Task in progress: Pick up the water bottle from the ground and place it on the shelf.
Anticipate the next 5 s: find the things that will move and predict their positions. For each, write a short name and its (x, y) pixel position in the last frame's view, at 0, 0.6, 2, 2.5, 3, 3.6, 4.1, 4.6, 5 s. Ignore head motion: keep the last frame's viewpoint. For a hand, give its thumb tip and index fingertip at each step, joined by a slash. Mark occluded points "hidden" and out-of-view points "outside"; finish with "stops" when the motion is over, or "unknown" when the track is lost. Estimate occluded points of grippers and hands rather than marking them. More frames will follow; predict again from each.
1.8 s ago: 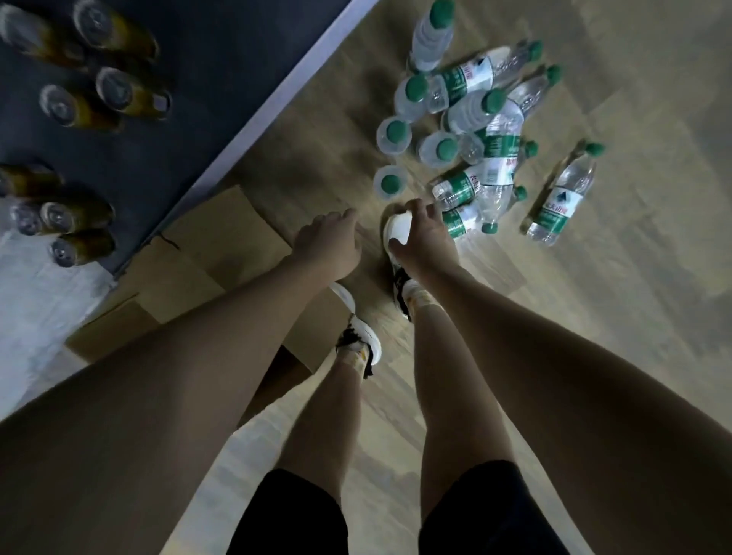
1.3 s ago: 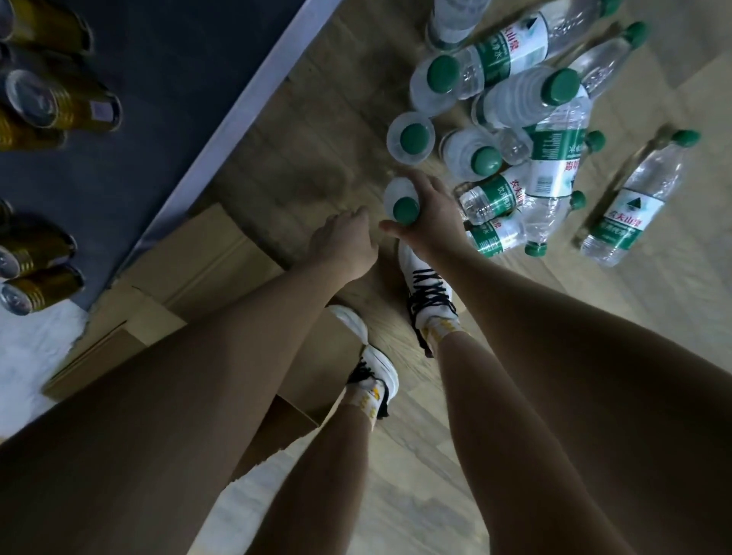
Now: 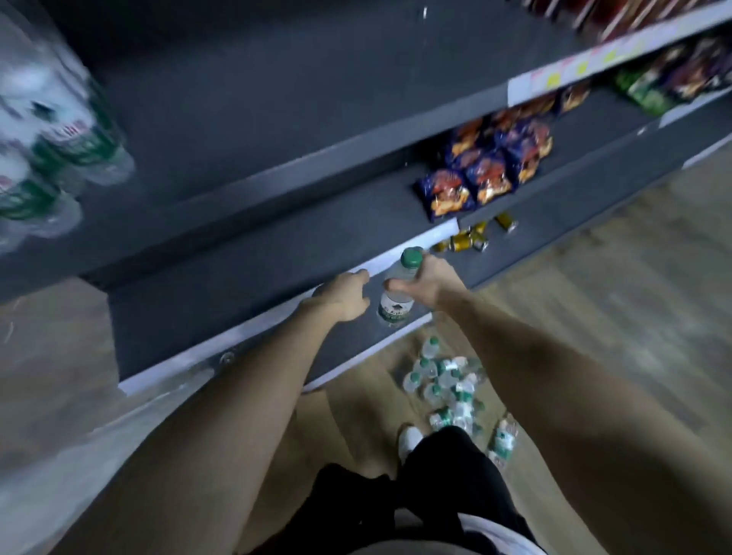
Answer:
green-capped clear water bottle: (400, 288) (253, 99) (50, 137) (41, 130) (35, 128) (27, 125) stops
left hand: (366, 298)/(364, 283) (285, 132)/(249, 68) (35, 114)/outside outside outside (226, 268)/(220, 258) (351, 327)/(344, 321) (398, 360)/(394, 353) (407, 376)/(403, 370)
right hand: (385, 284)/(404, 274) (188, 37)/(238, 46) (68, 99)/(135, 119) (89, 105)/(146, 118) (102, 154)/(144, 156) (291, 291)/(310, 290) (394, 340)/(404, 332) (420, 371)/(428, 366) (427, 379)/(431, 368)

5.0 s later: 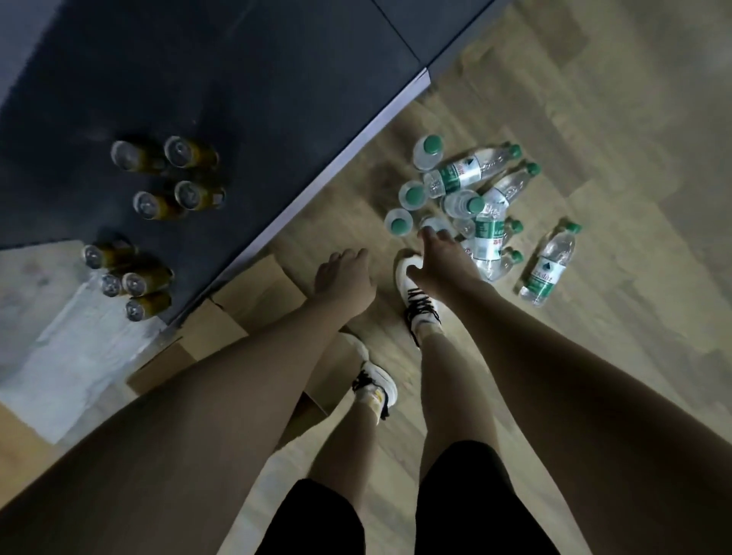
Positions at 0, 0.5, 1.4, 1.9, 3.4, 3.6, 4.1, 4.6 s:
green-capped clear water bottle: (398, 223) (396, 224) (383, 266) hidden hidden hidden hidden hidden
left hand: (371, 272)/(366, 252) (373, 245)/(368, 233) (334, 295)/(330, 272) outside/(2, 419) unknown
right hand: (412, 268)/(422, 237) (397, 241)/(395, 209) (366, 280)/(380, 246) unknown

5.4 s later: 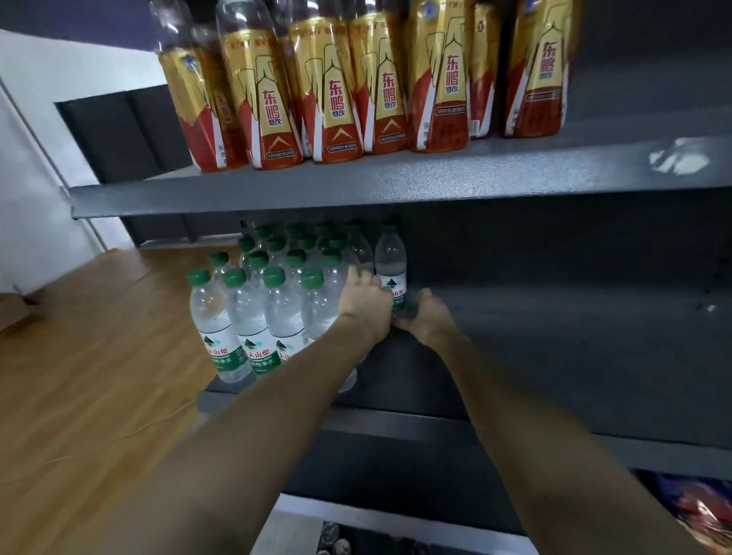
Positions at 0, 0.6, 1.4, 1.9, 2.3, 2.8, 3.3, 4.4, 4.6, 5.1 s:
green-capped clear water bottle: outside outside outside outside outside outside outside (450, 390) (428, 342) (414, 312)
left hand: (383, 311)/(379, 285) (490, 417)/(481, 396) outside outside outside outside outside (495, 399)/(465, 364) (464, 340)/(435, 322) (440, 305)/(403, 283)
right hand: (392, 319)/(418, 303) (532, 443)/(550, 438) outside outside outside outside outside (472, 366)/(486, 356) (468, 359)/(487, 353) (450, 344)/(461, 339)

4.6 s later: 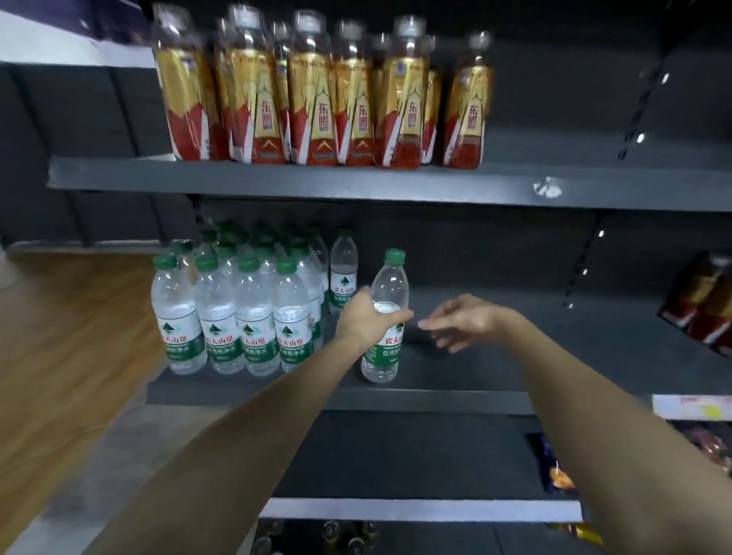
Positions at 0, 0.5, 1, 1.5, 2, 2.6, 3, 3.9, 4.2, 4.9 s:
green-capped clear water bottle: (387, 317) (373, 296) (369, 309) (363, 310) (351, 297) (338, 280) stops
left hand: (415, 313)/(389, 303) (393, 290)/(362, 273) (388, 307)/(361, 279) (361, 271)/(345, 252) (326, 265)/(318, 250) (320, 268)/(312, 252) (321, 270)/(314, 253) (405, 368)/(407, 346) (442, 447)/(441, 423) outside
right hand: (418, 328)/(428, 327) (398, 325)/(406, 321) (395, 344)/(398, 333) (360, 354)/(355, 317) (339, 337)/(352, 307) (326, 317)/(349, 292) (331, 327)/(353, 299) (439, 370)/(454, 372) (470, 465)/(489, 453) outside

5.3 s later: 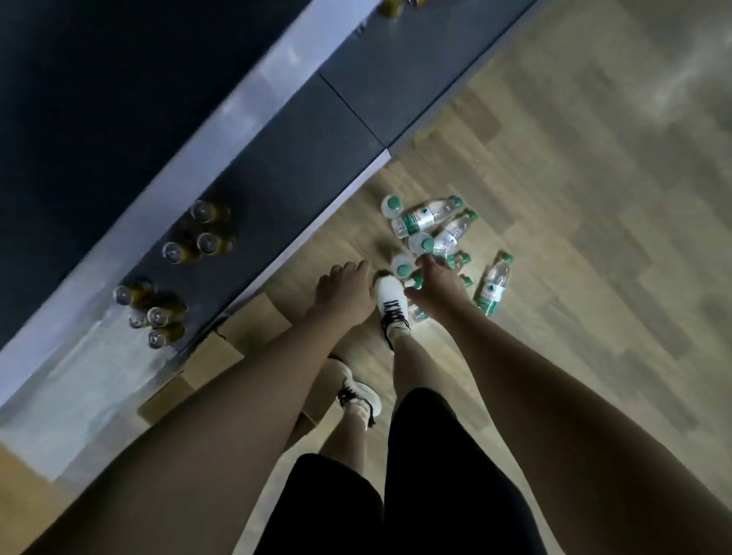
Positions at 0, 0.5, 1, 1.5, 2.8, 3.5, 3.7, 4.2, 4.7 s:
left hand: (373, 284)/(366, 265) (386, 277)/(381, 265) (380, 280)/(377, 270) (372, 284)/(368, 273) unknown
right hand: (408, 292)/(419, 265) (408, 280)/(419, 251) (393, 284)/(397, 257) (387, 286)/(391, 261) unknown

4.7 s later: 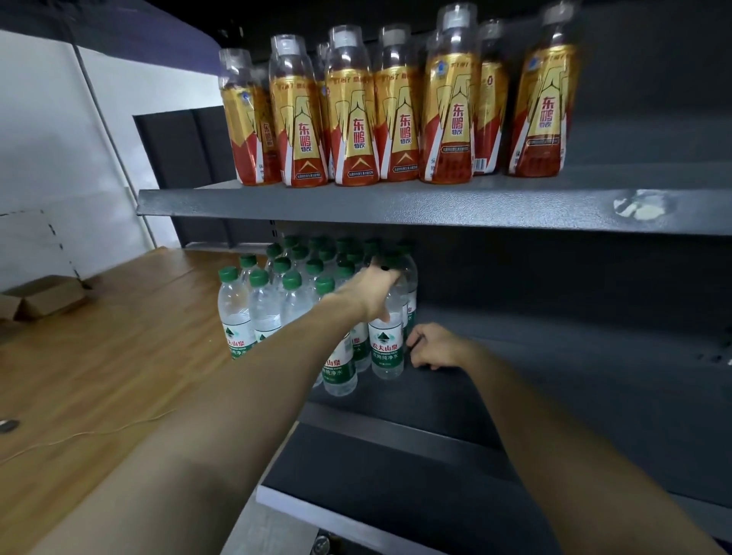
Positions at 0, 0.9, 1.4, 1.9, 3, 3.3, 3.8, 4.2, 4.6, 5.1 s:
left hand: (385, 317)/(393, 279) (361, 310)/(392, 276) (370, 348)/(383, 318) (419, 452)/(422, 420) outside outside outside outside outside outside
right hand: (415, 364)/(409, 348) (407, 358)/(407, 340) (417, 380)/(420, 364) (454, 500)/(467, 471) outside outside outside outside outside outside

